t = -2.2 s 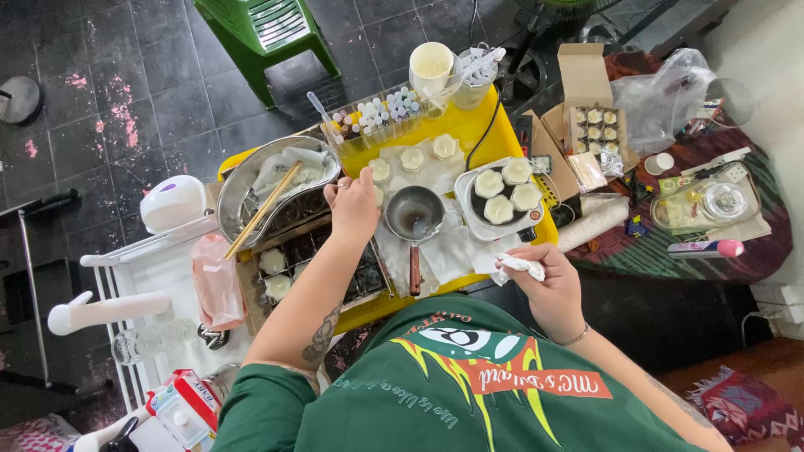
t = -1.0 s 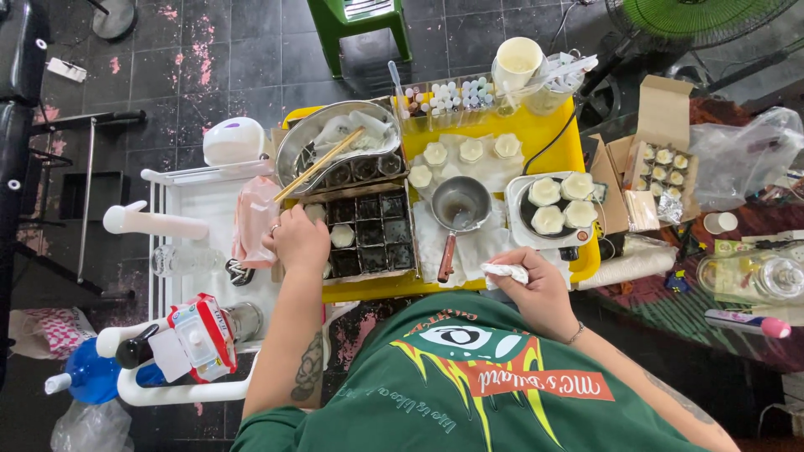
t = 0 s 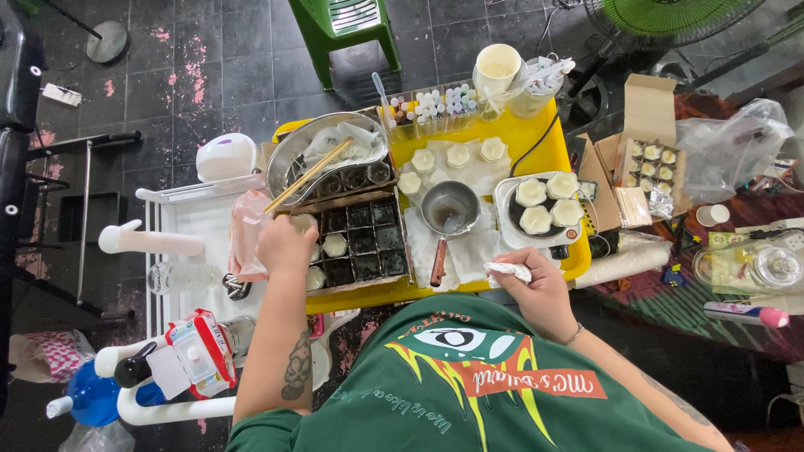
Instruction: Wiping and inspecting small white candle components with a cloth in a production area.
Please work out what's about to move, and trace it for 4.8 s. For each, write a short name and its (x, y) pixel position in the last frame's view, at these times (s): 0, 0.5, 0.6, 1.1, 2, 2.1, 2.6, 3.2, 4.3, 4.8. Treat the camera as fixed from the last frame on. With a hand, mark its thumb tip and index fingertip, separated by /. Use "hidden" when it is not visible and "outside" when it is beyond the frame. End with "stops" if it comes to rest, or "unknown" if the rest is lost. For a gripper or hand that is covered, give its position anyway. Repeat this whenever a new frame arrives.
crumpled white tissue: (507, 271) (503, 264) (505, 264) (514, 275) (486, 266) (482, 264) (466, 259) (465, 260) hidden hidden
small faceted glass jar of white wax: (303, 225) (354, 249) (383, 250) (434, 249) (447, 209) (447, 206) (454, 203) (456, 201) (437, 188) (429, 197)
left hand: (315, 229)/(291, 224) (330, 253)/(353, 235) (356, 252)/(388, 230) (411, 234)/(448, 229) (435, 205)/(440, 200) (437, 204)/(442, 198) (439, 200)/(446, 194) (442, 199)/(448, 191) (430, 187)/(428, 176) (418, 198)/(418, 190)
right hand: (499, 274)/(499, 266) (493, 268)/(490, 259) (498, 266)/(493, 260) (517, 271)/(504, 269) (464, 261)/(471, 253) (465, 256)/(472, 248) (464, 267)/(465, 257) (465, 265)/(466, 257) (465, 274)/(475, 262) (477, 280)/(479, 270)

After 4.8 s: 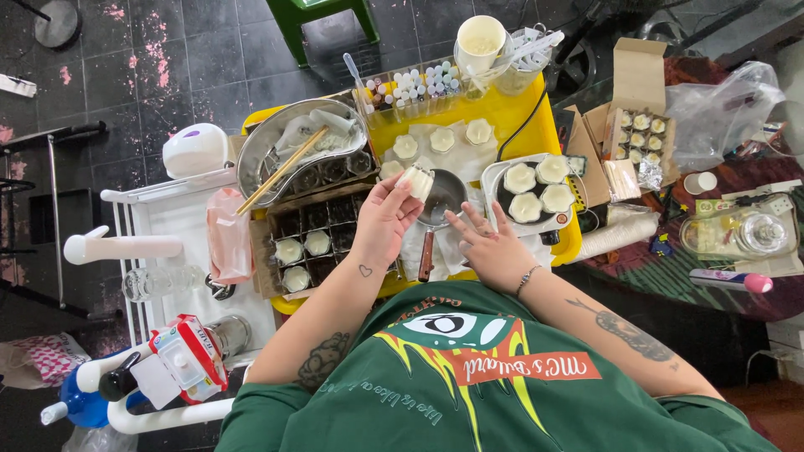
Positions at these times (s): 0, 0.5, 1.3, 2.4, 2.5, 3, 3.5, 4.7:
crumpled white tissue: hidden hidden (469, 237) (502, 234) (504, 223) (455, 242) (469, 232) (494, 260)
small faceted glass jar of white wax: (416, 183) (413, 191) (409, 198) (421, 207) (426, 210) (444, 221) (445, 232) (446, 264)
left hand: (404, 186)/(403, 177) (399, 192)/(402, 185) (393, 198)/(400, 190) (402, 206)/(414, 198) (407, 207)/(420, 199) (427, 218)/(442, 210) (441, 238)/(446, 219) (431, 275)/(439, 243)
right hand: (469, 266)/(471, 255) (482, 269)/(488, 267) (460, 243)/(465, 241) (519, 202)/(501, 219) (524, 195)/(503, 204) (458, 248)/(462, 239) (466, 227)/(478, 218) (496, 265)/(504, 248)

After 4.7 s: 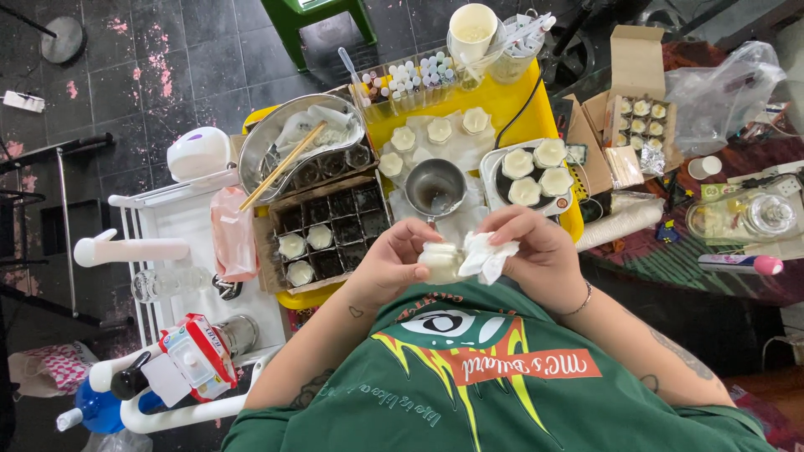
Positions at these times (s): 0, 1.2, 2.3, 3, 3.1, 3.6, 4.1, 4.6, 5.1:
crumpled white tissue: (487, 256) (498, 241) (493, 238) (518, 215) (508, 223) (479, 235) (500, 257) (517, 258) (513, 253)
small faceted glass jar of white wax: (440, 261) (452, 258) (458, 241) (465, 245) (464, 243) (450, 236) (430, 149) (444, 152) (454, 155)
left hand: (424, 273)/(432, 240) (441, 283)/(443, 245) (463, 268)/(434, 205) (463, 270)/(430, 197) (461, 267)/(426, 197) (451, 259)/(424, 207) (442, 163)/(431, 118) (462, 154)/(468, 116) (463, 172)/(451, 144)
right hand: (489, 261)/(497, 243) (503, 240)/(506, 226) (490, 250)/(486, 245) (511, 208)/(510, 203) (517, 210)/(504, 206) (472, 250)/(457, 233) (507, 255)/(480, 242) (524, 257)/(498, 242) (519, 252)/(493, 237)

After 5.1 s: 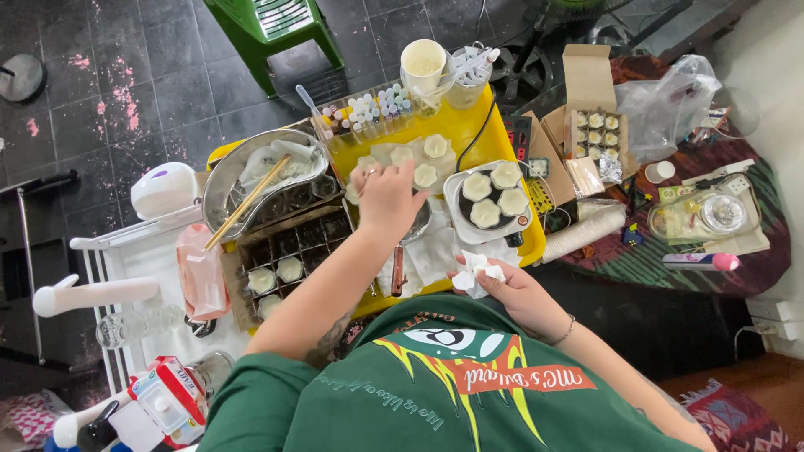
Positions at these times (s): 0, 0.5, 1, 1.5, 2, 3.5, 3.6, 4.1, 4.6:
crumpled white tissue: (476, 274) (430, 275) (430, 279) (429, 279) (432, 277) (435, 266) (434, 269) (437, 263) (415, 293)
small faceted glass jar of white wax: (261, 280) (261, 280) (247, 280) (247, 276) (230, 283) (367, 274) (370, 277) (374, 257) (376, 246)
left hand: (425, 195)/(410, 168) (262, 293)/(239, 283) (256, 289)/(227, 283) (261, 285)/(228, 281) (245, 290)/(217, 291) (346, 285)/(383, 238) (351, 291)/(384, 247) (377, 284)/(364, 240) (385, 266)/(367, 234)
right hand: (481, 273)/(457, 258) (433, 277)/(412, 268) (432, 280)/(414, 272) (430, 279)/(414, 272) (432, 277)/(416, 270) (439, 271)/(434, 250) (438, 275)/(437, 257) (442, 270)/(444, 256) (416, 304)/(413, 287)

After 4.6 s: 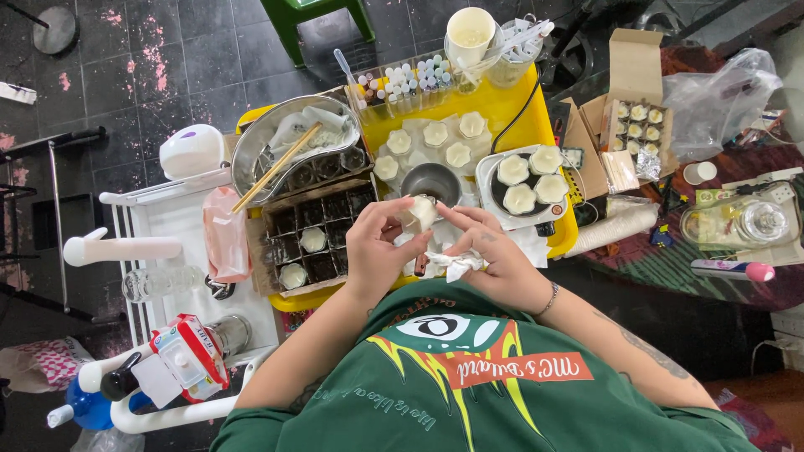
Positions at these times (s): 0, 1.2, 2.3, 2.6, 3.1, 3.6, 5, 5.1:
crumpled white tissue: (455, 264) (472, 251) (454, 264) (456, 266) (504, 255) (461, 242) (462, 235) (467, 222)
small faceted glass jar of white wax: (420, 213) (412, 210) (380, 215) (384, 215) (386, 216) (409, 236) (443, 233) (448, 239)
left hand: (426, 235)/(411, 201) (425, 229)/(404, 198) (392, 229)/(372, 206) (395, 230)/(375, 204) (393, 231)/(375, 205) (403, 254)/(399, 216) (442, 262)/(440, 214) (446, 263)/(444, 213)
right hand: (455, 274)/(454, 257) (495, 245)/(489, 242) (457, 268)/(457, 263) (460, 270)/(459, 266) (514, 230)/(504, 240) (474, 231)/(469, 234) (461, 242)/(452, 219) (466, 227)/(453, 208)

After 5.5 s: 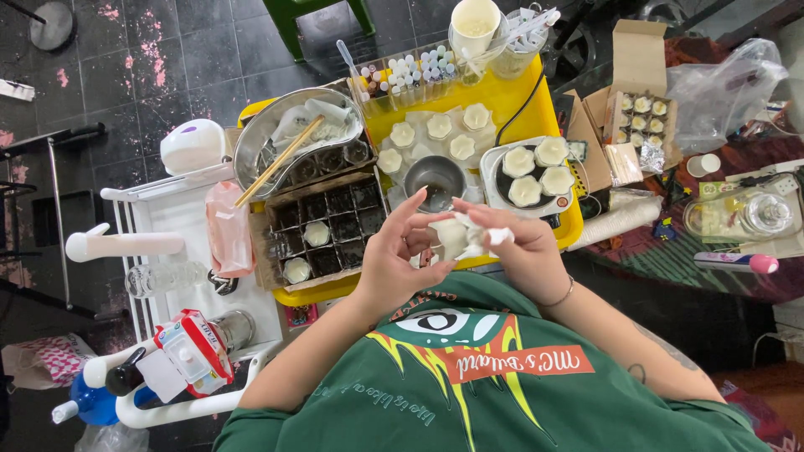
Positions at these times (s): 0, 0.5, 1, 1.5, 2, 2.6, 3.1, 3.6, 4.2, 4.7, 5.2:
crumpled white tissue: (482, 236) (474, 228) (486, 222) (485, 252) (481, 264) (489, 240) (464, 272) (456, 269) (452, 263) (507, 217) (460, 248)
small faceted glass jar of white wax: (450, 237) (450, 246) (450, 232) (442, 239) (442, 245) (446, 235) (435, 237) (428, 238) (428, 235) (413, 237) (406, 236)
left hand: (447, 267)/(420, 192) (446, 264)/(438, 205) (442, 258)/(424, 201) (445, 263)/(426, 197) (449, 267)/(440, 223) (452, 257)/(442, 213) (449, 250)/(442, 224) (442, 252)/(429, 217) (444, 258)/(418, 194) (429, 254)/(394, 199) (419, 250)/(384, 196)
right hand: (487, 237)/(470, 219) (464, 229)/(453, 209) (481, 220)/(464, 209) (470, 267)/(465, 238) (471, 270)/(459, 243) (470, 237)/(477, 227) (454, 275)/(462, 262) (453, 271)/(455, 259) (451, 264)/(457, 246) (526, 186)/(506, 218) (465, 251)/(469, 238)

